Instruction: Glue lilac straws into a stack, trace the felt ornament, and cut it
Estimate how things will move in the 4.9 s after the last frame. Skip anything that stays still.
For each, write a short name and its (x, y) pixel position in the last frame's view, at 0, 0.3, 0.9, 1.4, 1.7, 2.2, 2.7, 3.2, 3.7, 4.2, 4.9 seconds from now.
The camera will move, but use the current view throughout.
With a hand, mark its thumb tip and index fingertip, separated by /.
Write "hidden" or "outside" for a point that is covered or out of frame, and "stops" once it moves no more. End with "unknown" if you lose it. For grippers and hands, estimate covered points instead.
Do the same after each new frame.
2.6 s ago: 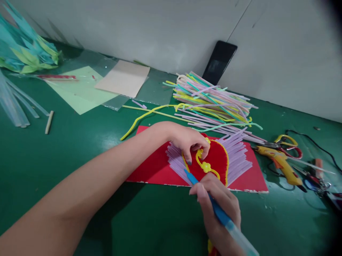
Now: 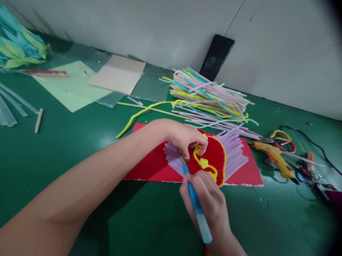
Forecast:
blue pen with clear end: (196, 201) (203, 216) (201, 215) (193, 198) (202, 214) (203, 216) (200, 215) (223, 202) (195, 191) (214, 179) (290, 102)
left hand: (187, 158)/(199, 156) (187, 158)/(198, 156) (187, 159)/(199, 156) (187, 158)/(199, 156) (188, 159)/(199, 155) (188, 163)/(199, 157) (189, 163)/(200, 157) (199, 149)/(203, 160) (197, 149)/(203, 160) (197, 150)/(201, 160) (214, 147)/(217, 142)
right hand: (189, 180)/(185, 185) (194, 192)/(191, 202) (192, 189)/(188, 199) (185, 178)/(183, 185) (192, 190)/(190, 200) (191, 190)/(189, 196) (190, 188)/(187, 198) (201, 176)/(201, 182) (185, 172)/(181, 174) (193, 160)/(192, 167) (285, 87)/(259, 100)

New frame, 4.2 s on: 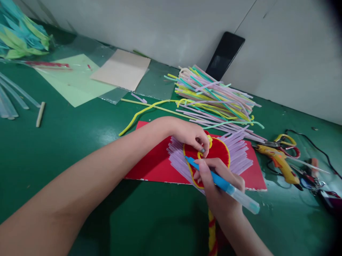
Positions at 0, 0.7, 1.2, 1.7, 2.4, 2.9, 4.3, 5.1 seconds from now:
blue pen with clear end: (221, 183) (307, 107) (195, 125) (192, 127) (186, 129) (186, 142) (186, 140) (184, 131)
left hand: (202, 151)/(206, 162) (220, 150)/(223, 145) (224, 190)/(223, 167) (223, 189)/(222, 172) (240, 184)/(226, 161) (228, 174)/(219, 157) stops
right hand: (199, 163)/(197, 169) (303, 91)/(273, 104) (184, 126)/(192, 138) (180, 133)/(191, 141) (175, 142)/(181, 145) (177, 155)/(186, 155) (176, 155)/(189, 157) (175, 146)/(187, 150)

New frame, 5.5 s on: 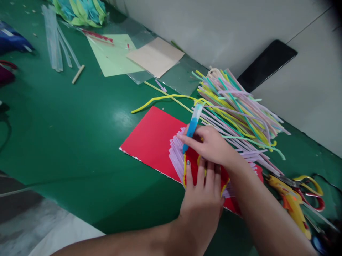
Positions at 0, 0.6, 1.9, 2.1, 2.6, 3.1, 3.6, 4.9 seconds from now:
blue pen with clear end: (192, 128) (208, 122) (196, 139) (187, 148) (185, 143) (184, 135) (185, 144) (184, 140)
right hand: (179, 138)/(189, 146) (188, 130)/(192, 139) (178, 151)/(186, 155) (173, 161)/(181, 164) (172, 155)/(181, 158) (172, 147)/(179, 149) (172, 159)/(180, 161) (171, 152)/(180, 155)

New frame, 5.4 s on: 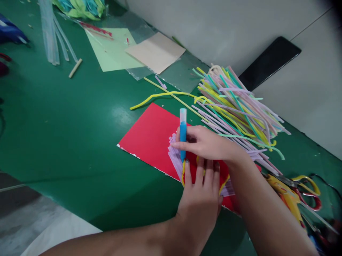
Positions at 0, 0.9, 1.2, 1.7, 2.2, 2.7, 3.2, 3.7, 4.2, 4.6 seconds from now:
blue pen with clear end: (183, 134) (187, 130) (183, 146) (189, 138) (182, 146) (211, 136) (185, 151) (183, 150) (305, 202) (270, 216)
left hand: (221, 188)/(219, 165) (221, 187)/(218, 165) (219, 187)/(217, 167) (219, 189)/(218, 168) (220, 188)/(218, 168) (222, 189)/(218, 168) (216, 189)/(216, 169) (217, 189)/(216, 169) (221, 192)/(219, 164) (221, 178)/(224, 155)
right hand: (171, 146)/(176, 148) (172, 142)/(179, 144) (169, 157)/(182, 161) (171, 152)/(184, 157) (171, 155)/(185, 159) (192, 141)/(194, 146) (172, 163)/(180, 165) (173, 160)/(185, 164) (287, 186)/(277, 174) (255, 208)/(255, 192)

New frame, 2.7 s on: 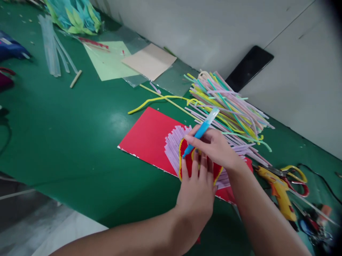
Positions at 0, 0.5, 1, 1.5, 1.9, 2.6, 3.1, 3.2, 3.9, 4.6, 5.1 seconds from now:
blue pen with clear end: (201, 132) (180, 147) (178, 147) (283, 183) (259, 200) (245, 191) (246, 190) (247, 190) (251, 193) (249, 189) (247, 184)
red and yellow felt fan ornament with tasseled handle: (201, 165) (201, 165) (201, 165) (201, 165) (201, 165) (201, 165) (201, 165) (201, 165) (200, 161) (200, 156) (202, 155)
glued fan-shaped stack of lilac straws: (204, 160) (204, 160) (204, 160) (204, 160) (204, 160) (204, 160) (204, 160) (204, 160) (203, 158) (204, 154) (205, 152)
left hand: (217, 181)/(212, 163) (211, 182)/(210, 164) (212, 182)/(210, 164) (216, 184)/(212, 159) (213, 170)/(215, 149) (164, 150)/(163, 138) (166, 143)/(166, 135) (167, 140)/(165, 132) (175, 131)/(170, 130) (180, 123)/(176, 122) (178, 123)/(177, 123)
right hand: (185, 138)/(187, 143) (168, 159)/(176, 161) (169, 156)/(181, 159) (267, 170)/(260, 161) (245, 194)/(245, 181) (229, 185)/(236, 175) (228, 183)/(238, 175) (229, 183)/(238, 175) (229, 184)/(243, 177) (230, 181)/(243, 173) (229, 175)/(242, 170)

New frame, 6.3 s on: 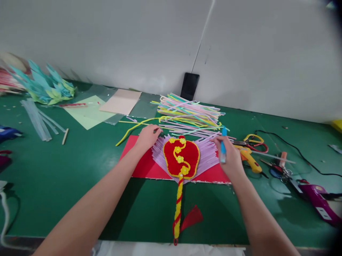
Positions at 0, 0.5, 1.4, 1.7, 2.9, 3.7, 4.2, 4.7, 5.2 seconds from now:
blue pen with clear end: (223, 145) (203, 138) (203, 134) (203, 133) (186, 190) (169, 185) (171, 190) (170, 191) (181, 206)
left hand: (159, 130)/(161, 134) (166, 136)/(165, 138) (165, 135)/(164, 136) (164, 134)/(164, 135) (173, 161)/(176, 160) (171, 157)/(175, 162) (172, 160)/(175, 163) (171, 161)/(174, 163) (172, 160)/(179, 160)
right hand: (215, 144)/(211, 141) (195, 141)/(194, 137) (196, 139)/(197, 138) (196, 138)/(197, 137) (179, 179)/(176, 173) (166, 173)/(162, 176) (166, 176)/(163, 180) (167, 180)/(163, 183) (175, 195)/(172, 190)

